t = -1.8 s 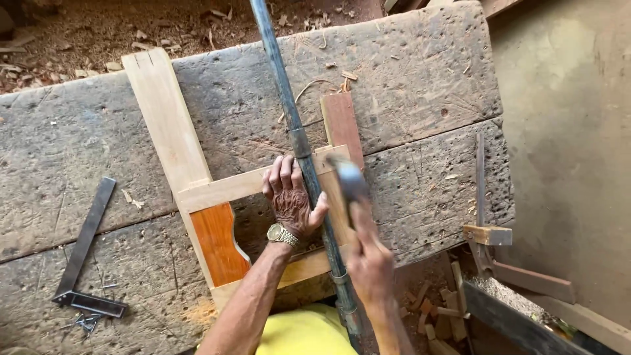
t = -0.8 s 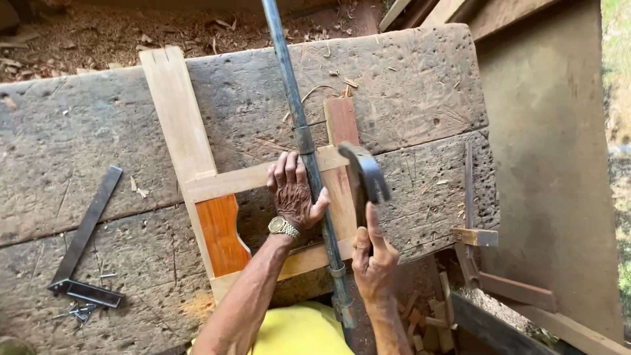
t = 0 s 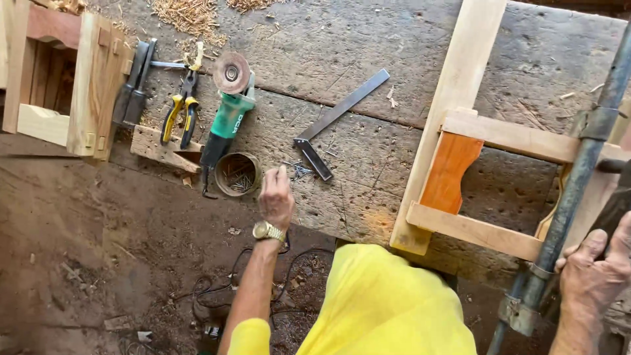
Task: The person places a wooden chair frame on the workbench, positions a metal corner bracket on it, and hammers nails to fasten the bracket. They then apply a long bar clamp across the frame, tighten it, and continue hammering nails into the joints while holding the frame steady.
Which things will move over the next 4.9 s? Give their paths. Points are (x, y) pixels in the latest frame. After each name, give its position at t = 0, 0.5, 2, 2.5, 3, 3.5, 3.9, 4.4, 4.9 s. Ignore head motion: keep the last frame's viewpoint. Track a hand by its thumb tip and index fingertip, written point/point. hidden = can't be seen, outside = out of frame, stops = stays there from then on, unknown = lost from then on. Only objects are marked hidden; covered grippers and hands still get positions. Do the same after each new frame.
claw hammer: (615, 205) outside (589, 353) (599, 334) (606, 318) (630, 336) (620, 335) outside outside
left hand: (283, 176)/(283, 165) (289, 161)/(289, 163) (613, 252)/(628, 254) (597, 249)/(628, 242) (592, 249)/(623, 243) (590, 248)/(626, 244) (596, 249)/(626, 241) (536, 261)/(537, 238) (571, 282)/(556, 234)
right hand: (603, 233)/outside (615, 248)/outside outside (564, 350)/(610, 346) (578, 339)/(614, 330) (587, 352)/outside (581, 350)/(629, 347) outside outside

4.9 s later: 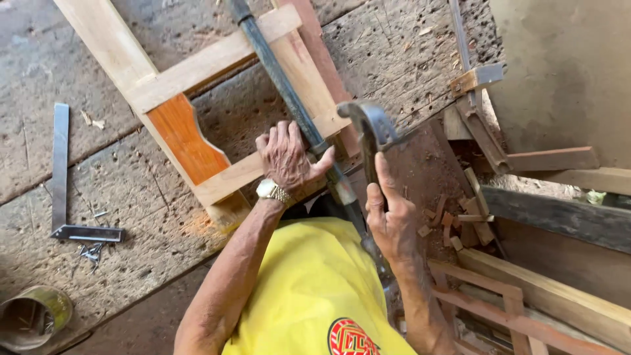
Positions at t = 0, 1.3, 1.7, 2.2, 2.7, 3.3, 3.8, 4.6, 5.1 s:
claw hammer: (372, 153) (383, 169) (389, 167) (356, 156) (348, 150) (378, 163) (368, 143) (351, 145) (374, 149)
left hand: (336, 151)/(298, 127) (329, 150)/(298, 129) (328, 150)/(296, 130) (328, 150)/(297, 134) (333, 150)/(298, 132) (331, 150)/(297, 133) (174, 211)/(157, 206) (73, 278)/(75, 275) (211, 189)/(212, 175)
right hand: (374, 187)/(379, 156) (377, 204)/(382, 179) (378, 205)/(390, 179) (362, 185)/(367, 157) (354, 178)/(352, 151) (376, 195)/(384, 165) (375, 178)/(377, 151) (355, 178)/(362, 148) (374, 181)/(380, 156)

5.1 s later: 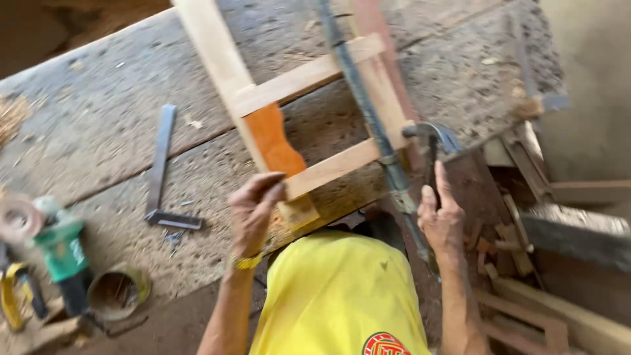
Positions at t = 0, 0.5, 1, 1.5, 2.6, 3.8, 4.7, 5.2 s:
claw hammer: (431, 160) (453, 161) (504, 187) (480, 177) (464, 170) (442, 160) (452, 169) (463, 159)
left hand: (283, 185)/(283, 172) (409, 136)/(409, 130) (403, 133)/(409, 130) (403, 137)/(410, 131) (395, 140)/(397, 115) (381, 126)/(368, 158) (384, 104)/(360, 114) (377, 95)/(365, 111)
right hand: (429, 190)/(437, 167) (456, 193)/(458, 169) (510, 221)/(516, 192) (486, 206)/(490, 178) (469, 205)/(478, 177) (456, 192)/(456, 164) (462, 202)/(465, 173) (474, 196)/(475, 168)

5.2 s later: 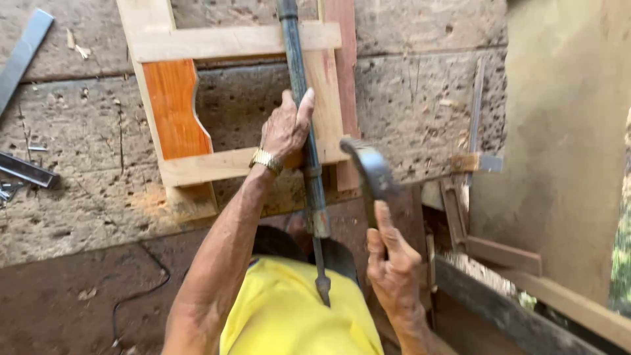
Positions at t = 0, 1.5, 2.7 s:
claw hammer: (373, 192) (378, 199) (352, 203)
right hand: (372, 236)/(380, 205) (361, 237)/(377, 215) (336, 234)/(363, 211)

